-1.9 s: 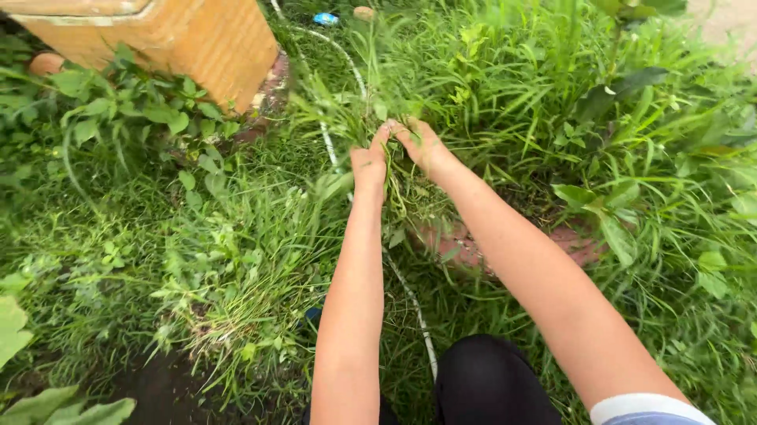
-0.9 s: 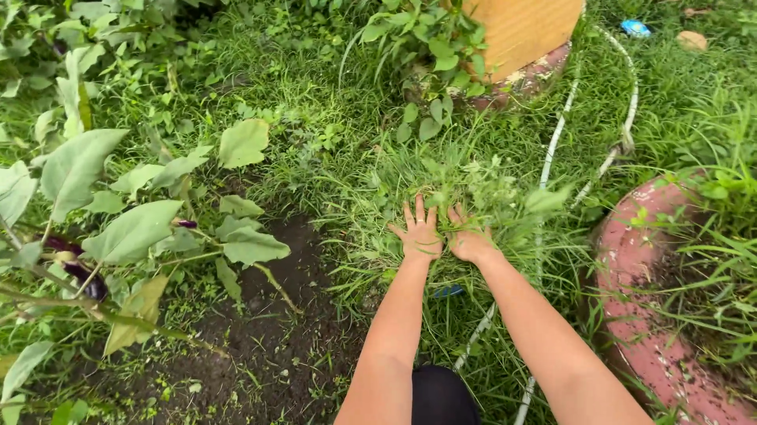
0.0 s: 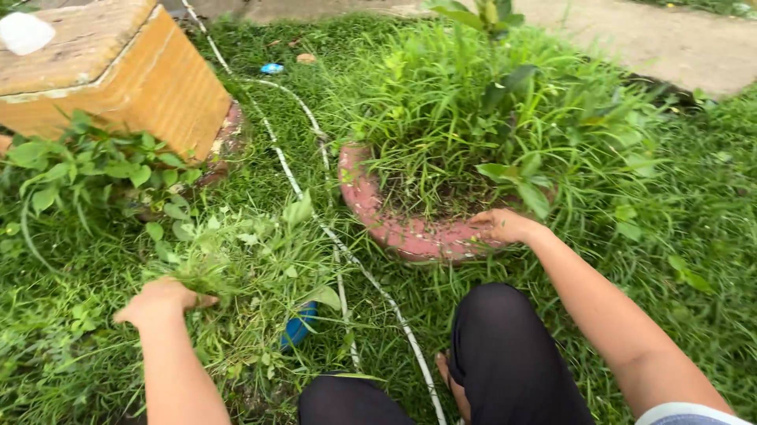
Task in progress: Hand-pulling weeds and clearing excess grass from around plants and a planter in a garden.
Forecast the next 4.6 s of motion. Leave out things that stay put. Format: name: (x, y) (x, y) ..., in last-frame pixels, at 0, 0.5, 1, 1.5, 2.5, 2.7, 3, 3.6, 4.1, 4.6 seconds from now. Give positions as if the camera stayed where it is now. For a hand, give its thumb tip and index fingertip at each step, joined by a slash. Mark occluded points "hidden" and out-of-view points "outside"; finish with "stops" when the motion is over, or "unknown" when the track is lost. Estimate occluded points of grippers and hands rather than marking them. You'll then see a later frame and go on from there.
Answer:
bunch of long grass: hidden hidden hidden hidden (563, 161) (518, 153) (478, 158) (505, 168) (513, 181) (514, 182)
left hand: (215, 300)/(169, 296) (411, 214)/(392, 201) (528, 197)/(519, 179) (500, 179)/(506, 179) (496, 168)/(502, 178) (505, 172)/(516, 177) (477, 173)/(477, 173) (515, 186)/(504, 193) (522, 196)/(517, 201) (521, 194)/(516, 197)
right hand: (475, 237)/(464, 222) (521, 225)/(531, 201) (530, 190)/(540, 182) (527, 184)/(531, 172) (563, 194)/(555, 195) (518, 191)/(514, 201) (515, 200)/(516, 188) (558, 162)/(546, 153) (542, 182)/(536, 175) (542, 170)/(540, 164)

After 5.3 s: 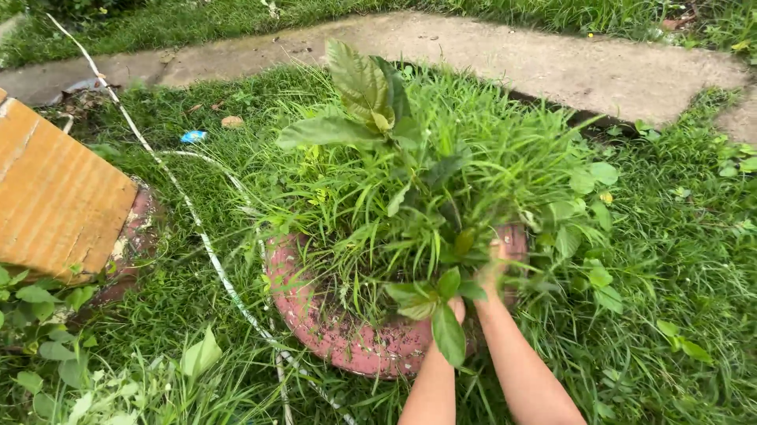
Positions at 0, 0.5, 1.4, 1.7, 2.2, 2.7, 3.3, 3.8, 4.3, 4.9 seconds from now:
bunch of long grass: (444, 260) (421, 257) (308, 273) (246, 264) (304, 248) (317, 252) (315, 257) (287, 266) (296, 260) (248, 278)
left hand: (457, 272)/(444, 268) (425, 283)/(417, 280) (326, 311)/(307, 300) (273, 274)/(260, 288) (305, 272)/(293, 276) (320, 279)/(312, 286) (321, 284)/(306, 287) (295, 280)/(278, 285) (314, 285)/(294, 283) (267, 296)/(274, 284)
right hand: (491, 232)/(491, 220) (433, 309)/(427, 291) (358, 317)/(358, 307) (285, 309)/(266, 281) (357, 230)/(362, 194) (362, 213)/(366, 215) (328, 277)/(329, 273) (322, 226)/(333, 197) (335, 220)/(331, 210) (271, 287)/(264, 270)

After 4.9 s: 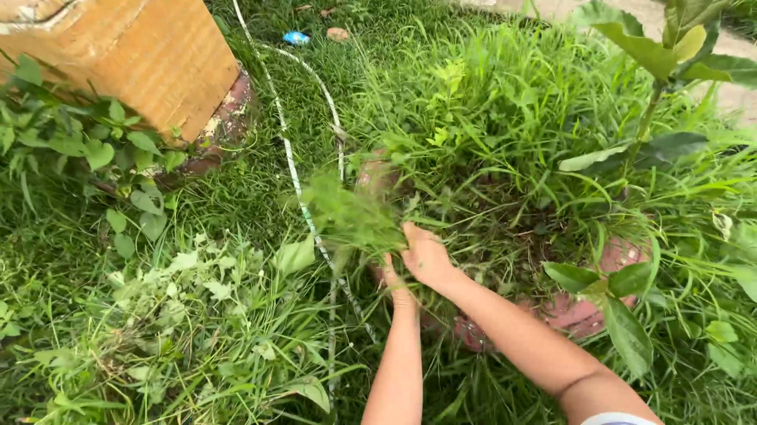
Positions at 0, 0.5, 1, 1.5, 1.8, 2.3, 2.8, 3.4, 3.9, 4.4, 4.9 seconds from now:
bunch of long grass: (361, 224) (370, 239) (376, 239) (375, 239) (378, 233) (320, 168) (176, 267) (231, 314) stops
left hand: (388, 252)/(392, 241) (407, 254)/(390, 249) (416, 258)/(389, 258) (419, 262)/(411, 259) (413, 255)/(403, 252) (363, 233)/(317, 218) (154, 374)/(94, 338) outside/(160, 354) (355, 304)/(326, 253) (512, 263)/(512, 244) (494, 229)/(495, 215)
right hand: (407, 247)/(404, 226) (426, 197)/(438, 155) (420, 200)/(416, 182) (448, 184)/(442, 191) (469, 205)/(466, 220) (366, 260)/(362, 225) (188, 374)/(167, 339) (407, 357)/(377, 321) (549, 251)/(581, 227) (533, 226)/(559, 192) (509, 173)/(527, 134)

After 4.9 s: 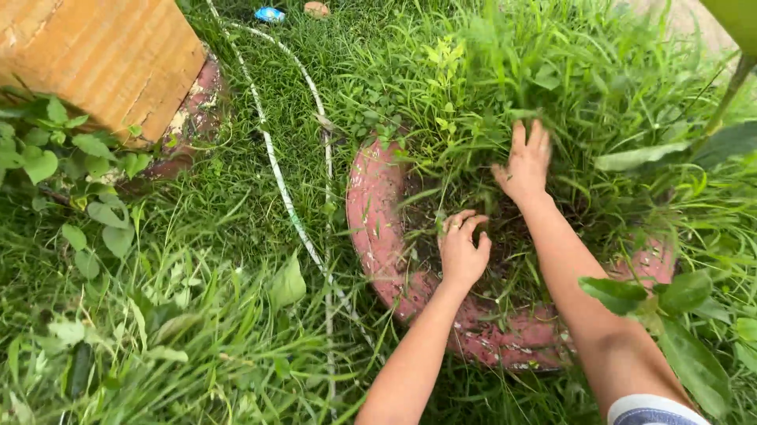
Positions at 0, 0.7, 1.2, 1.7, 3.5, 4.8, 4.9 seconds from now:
bunch of long grass: hidden hidden hidden (514, 142) (455, 198) (507, 176) (507, 181)
left hand: (482, 236)/(482, 220) (482, 242)/(472, 215) (487, 247)/(474, 219) (497, 263)/(480, 229) (451, 243)/(451, 242) (523, 222)/(507, 210) (529, 224)/(509, 209)
right hand: (497, 169)/(516, 126) (490, 160)/(522, 116) (502, 147)/(510, 148) (497, 171)/(497, 185) (498, 272)/(502, 272) (549, 224)/(553, 213) (544, 228)/(548, 225)

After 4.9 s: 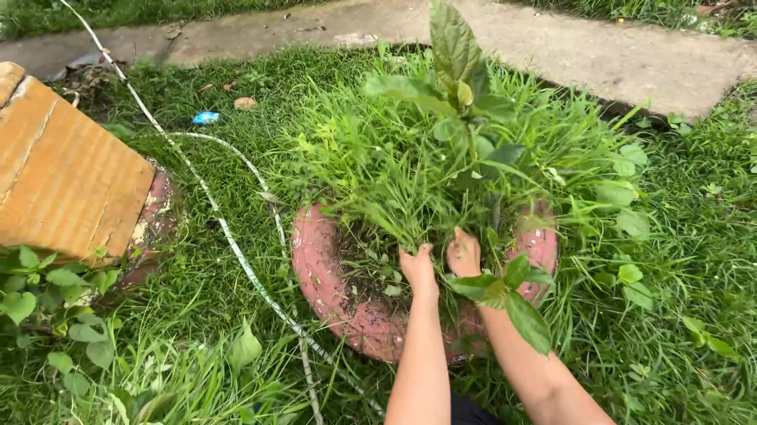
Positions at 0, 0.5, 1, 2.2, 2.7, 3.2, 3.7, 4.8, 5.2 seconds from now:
bunch of long grass: (402, 213) (444, 235) (302, 253) (377, 226) (339, 255) (355, 234) (357, 233) (331, 216) (334, 223)
left hand: (428, 240)/(413, 233) (461, 263)/(450, 259) (336, 248)/(335, 253) (398, 244)/(389, 242) (368, 254)/(360, 253) (383, 243)/(370, 243) (371, 242)/(364, 240) (361, 237)/(343, 227) (366, 246)/(346, 239)
right hand: (450, 239)/(452, 236) (460, 296)/(459, 282) (431, 237)/(450, 206) (423, 278)/(420, 273) (401, 229)/(400, 211) (401, 208)/(401, 192) (389, 239)/(390, 237) (392, 211)/(397, 196) (398, 212)/(395, 213)

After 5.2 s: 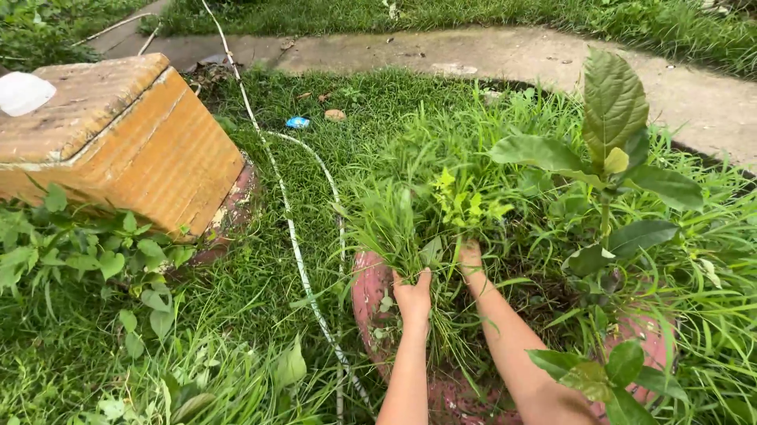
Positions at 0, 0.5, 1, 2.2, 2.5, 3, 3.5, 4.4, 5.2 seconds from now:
bunch of long grass: (400, 236) (405, 260) (329, 252) (417, 247) (413, 249) (425, 246) (430, 240) (422, 249) (14, 324)
left hand: (429, 268)/(409, 255) (422, 292)/(392, 285) (364, 278)/(347, 276) (440, 295)/(406, 288) (437, 295)/(404, 280) (446, 296)/(415, 276) (447, 292)/(420, 272) (425, 282)/(407, 266) (99, 341)/(118, 331)
right hand: (463, 237)/(459, 238) (437, 305)/(439, 308) (428, 227)/(446, 202) (437, 223)/(438, 210) (445, 207)/(440, 206) (459, 220)/(452, 221) (461, 235)/(457, 236) (444, 287)/(452, 281) outside/(99, 357)

